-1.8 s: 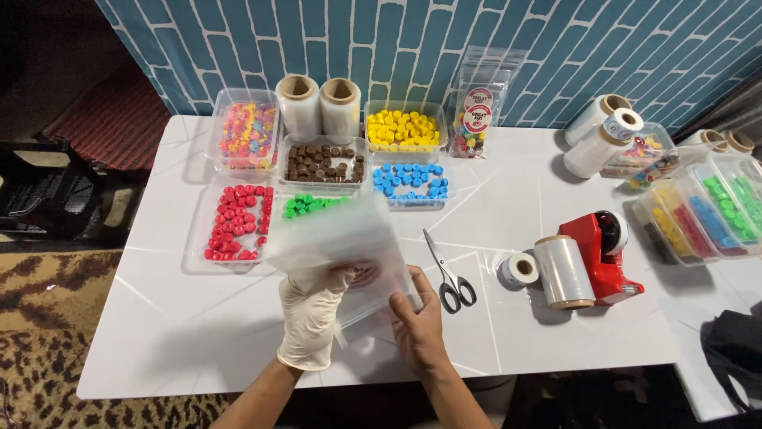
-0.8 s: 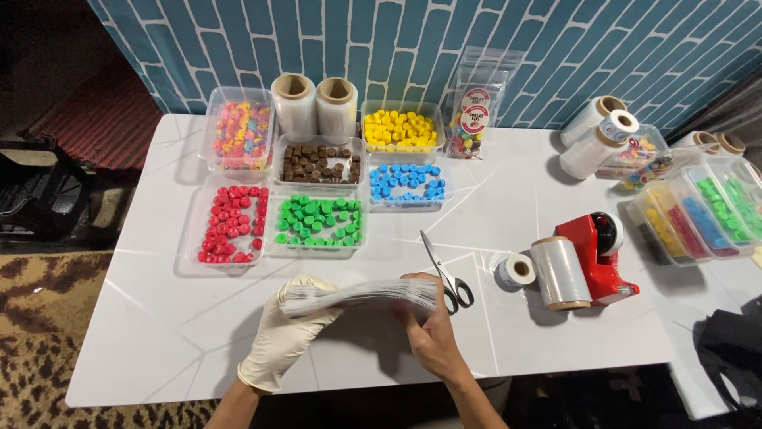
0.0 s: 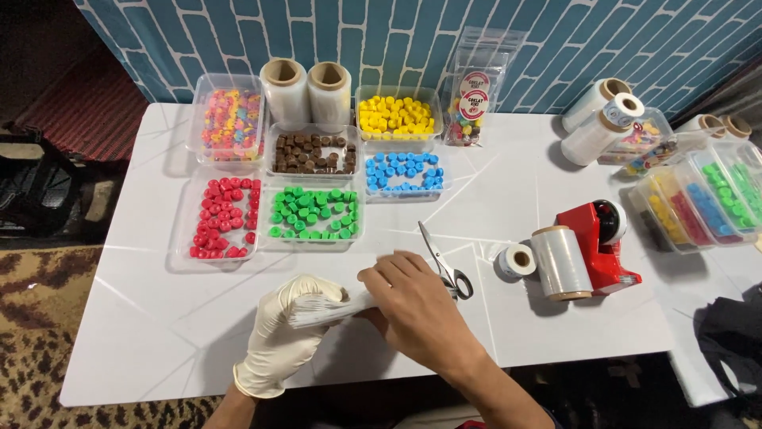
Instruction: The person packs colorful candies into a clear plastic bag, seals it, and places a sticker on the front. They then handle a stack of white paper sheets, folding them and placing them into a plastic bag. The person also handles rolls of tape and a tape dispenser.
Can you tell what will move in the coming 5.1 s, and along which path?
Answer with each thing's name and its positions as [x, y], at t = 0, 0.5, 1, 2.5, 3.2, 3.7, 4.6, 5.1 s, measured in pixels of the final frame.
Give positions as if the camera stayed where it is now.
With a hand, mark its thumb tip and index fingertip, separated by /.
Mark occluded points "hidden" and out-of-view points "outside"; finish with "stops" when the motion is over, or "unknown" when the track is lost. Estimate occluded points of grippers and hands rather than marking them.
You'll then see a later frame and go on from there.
stack of clear plastic bags with round red labels: [351, 305] [370, 266] [348, 262] [356, 297] [377, 294] [364, 283] [347, 260] [368, 285]
left hand: [339, 315]/[339, 303] [368, 291]/[371, 271] [350, 293]/[296, 233] [327, 287]/[339, 290] [324, 304]/[326, 294] [322, 288]/[317, 248] [337, 280]/[244, 223] [347, 295]/[321, 259]
right hand: [366, 307]/[368, 286] [369, 282]/[370, 273] [388, 288]/[394, 272] [390, 297]/[381, 288] [400, 310]/[423, 245] [393, 300]/[382, 300] [395, 273]/[392, 241] [386, 297]/[412, 255]

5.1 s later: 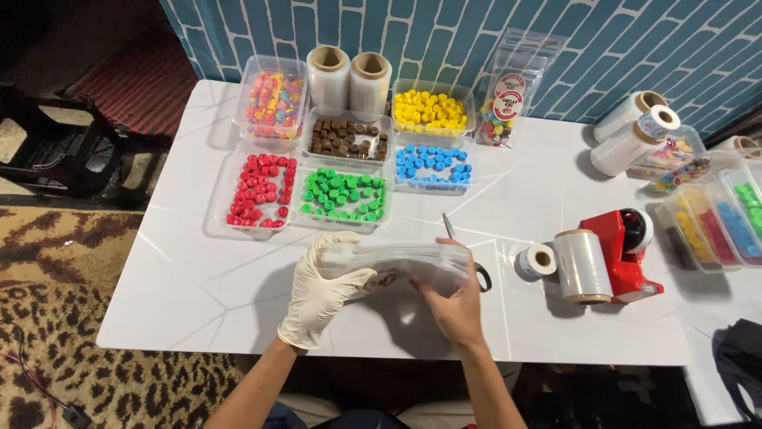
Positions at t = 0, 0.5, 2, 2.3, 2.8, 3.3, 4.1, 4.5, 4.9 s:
stack of clear plastic bags with round red labels: [394, 265] [393, 262] [416, 240] [412, 242] [412, 256] [406, 253] [406, 258] [420, 278] [467, 233]
left hand: [374, 272]/[352, 236] [362, 273]/[348, 248] [414, 256]/[397, 238] [394, 251]/[328, 174] [387, 257]/[369, 210] [380, 261]/[353, 230] [375, 258]/[367, 248] [400, 277]/[402, 273] [445, 239]/[442, 168]
right hand: [410, 279]/[438, 241] [418, 268]/[434, 257] [417, 251]/[422, 237] [429, 263]/[441, 242] [422, 269]/[458, 230] [422, 266]/[442, 240] [433, 277]/[423, 256] [427, 290]/[450, 242] [480, 241]/[486, 229]

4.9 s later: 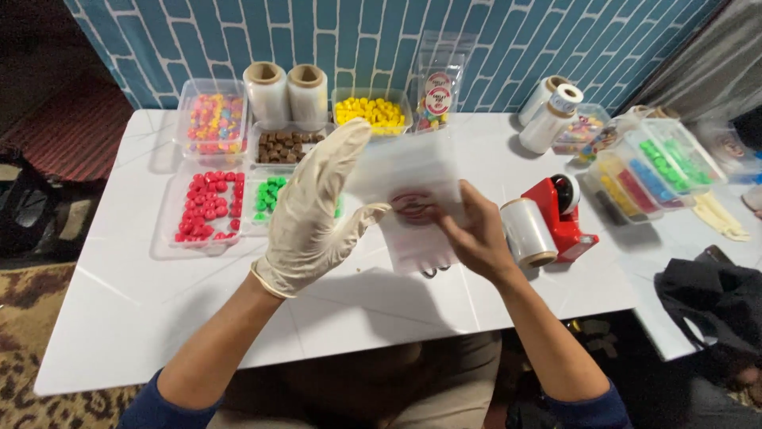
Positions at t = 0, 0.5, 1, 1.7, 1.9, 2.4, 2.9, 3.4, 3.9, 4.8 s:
stack of clear plastic bags with round red labels: [411, 203] [509, 89] [493, 93] [487, 97] [489, 99] [493, 98] [495, 103] [492, 139] stops
left hand: [385, 200]/[367, 127] [379, 258]/[390, 234] stops
right hand: [424, 209]/[426, 196] [512, 92]/[513, 86] [495, 95]/[496, 90] [491, 94]/[500, 91] [492, 96]/[501, 92] [495, 97]/[500, 90] [498, 102]/[496, 97] [497, 133]/[515, 133] [491, 129]/[515, 123] [543, 199]/[574, 161]

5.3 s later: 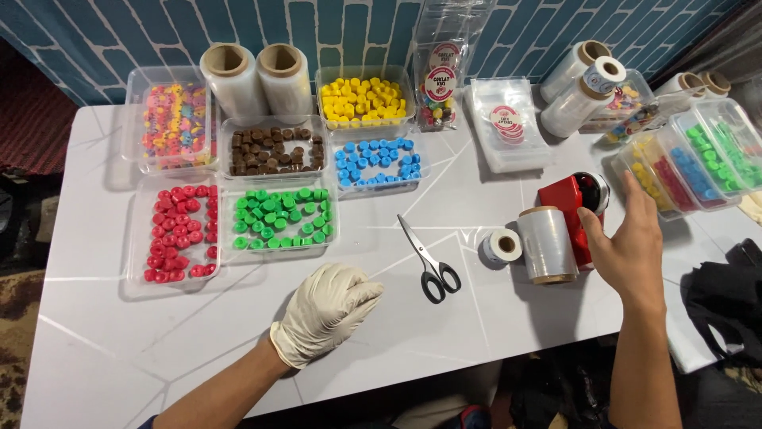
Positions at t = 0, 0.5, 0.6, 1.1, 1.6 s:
left hand: [371, 291]/[384, 282] [357, 288]/[372, 272] [361, 284]/[376, 271] [369, 291]/[369, 287] [368, 315]/[370, 279]
right hand: [585, 211]/[628, 172] [466, 262]/[462, 253] [453, 270]/[445, 264] [450, 283]/[444, 281] [448, 291]/[444, 290]

